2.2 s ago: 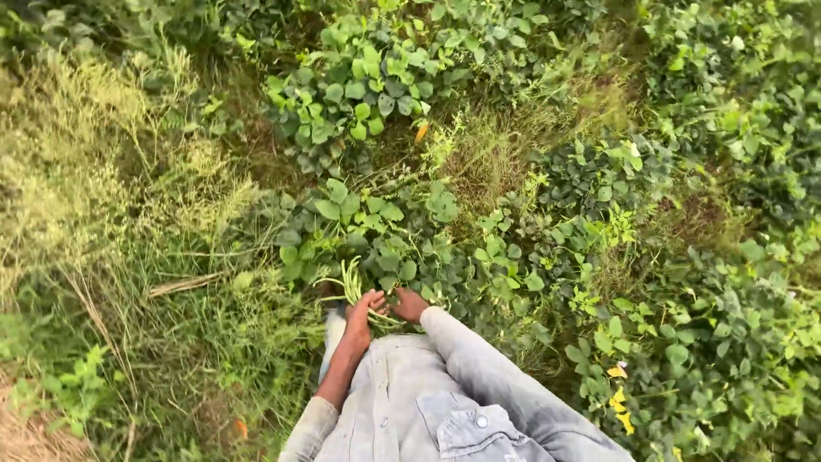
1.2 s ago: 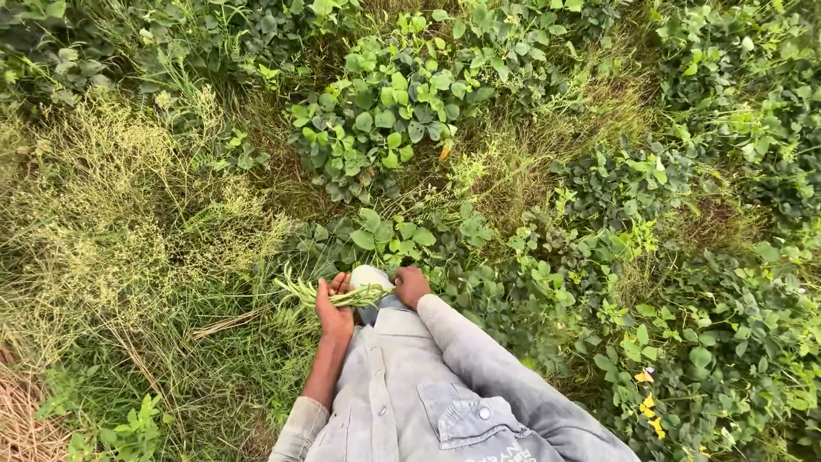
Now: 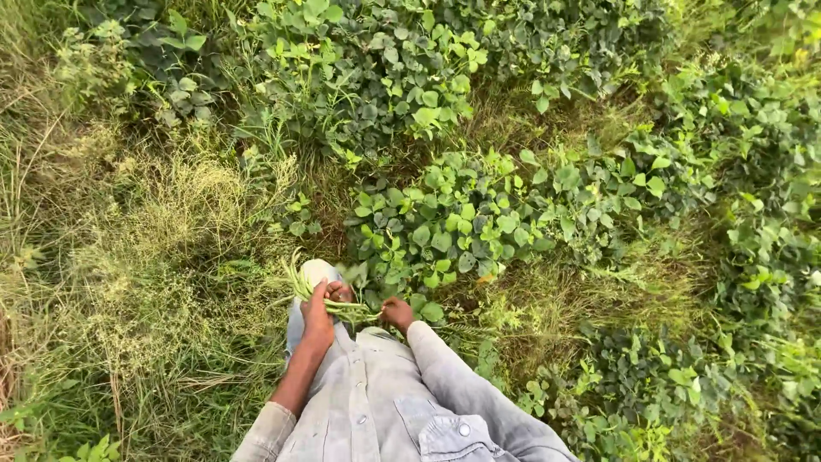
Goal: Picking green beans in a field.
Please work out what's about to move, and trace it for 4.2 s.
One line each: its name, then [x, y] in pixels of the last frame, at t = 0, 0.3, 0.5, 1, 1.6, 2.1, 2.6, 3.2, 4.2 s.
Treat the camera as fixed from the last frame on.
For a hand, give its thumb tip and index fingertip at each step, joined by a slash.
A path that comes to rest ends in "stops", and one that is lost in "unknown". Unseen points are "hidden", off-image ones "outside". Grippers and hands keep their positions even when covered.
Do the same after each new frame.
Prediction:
bunch of green bean pods: [331, 304] [318, 254] [304, 212] [235, 121] [218, 67] outside outside outside outside
left hand: [324, 280]/[336, 287] [315, 233]/[317, 244] [305, 192]/[308, 200] [225, 98]/[229, 106] [208, 49]/[211, 54] outside outside outside outside
right hand: [380, 307]/[380, 304] [383, 273]/[382, 273] [376, 223]/[376, 227] [297, 109]/[289, 119] [288, 66]/[286, 64] [283, 19]/[282, 22] outside outside outside

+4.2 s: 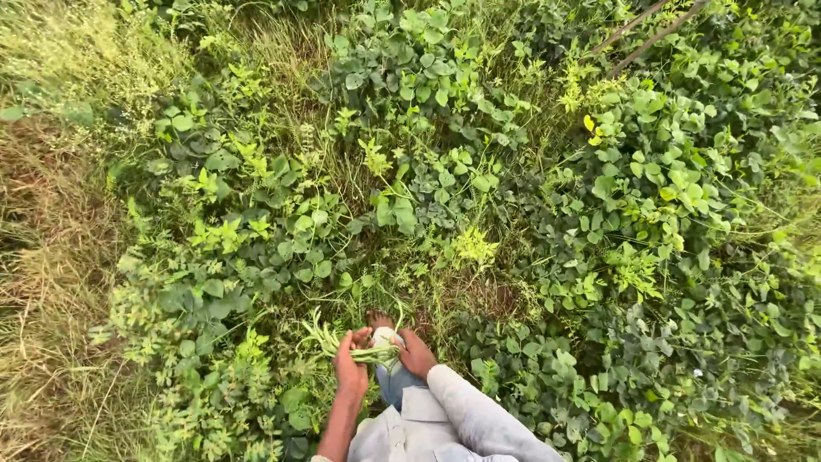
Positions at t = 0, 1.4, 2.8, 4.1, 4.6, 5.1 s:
bunch of green bean pods: [359, 352] [280, 153] [313, 33] outside outside outside
left hand: [347, 331]/[353, 340] [283, 138]/[295, 139] [303, 17]/[311, 26] outside outside outside
right hand: [393, 340]/[397, 328] [337, 151]/[348, 135] [360, 66]/[366, 72] outside outside outside

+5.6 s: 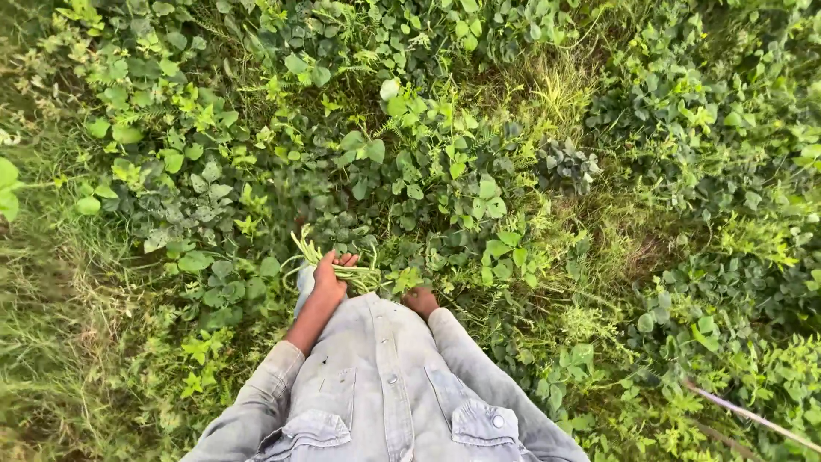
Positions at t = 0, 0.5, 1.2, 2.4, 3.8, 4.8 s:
bunch of green bean pods: [340, 269] [272, 221] [201, 74] outside outside outside
left hand: [333, 250]/[336, 258] [267, 203]/[268, 211] [185, 56]/[182, 64] outside outside outside
right hand: [401, 298]/[408, 290] [337, 231]/[341, 230] [283, 79]/[290, 84] outside outside outside

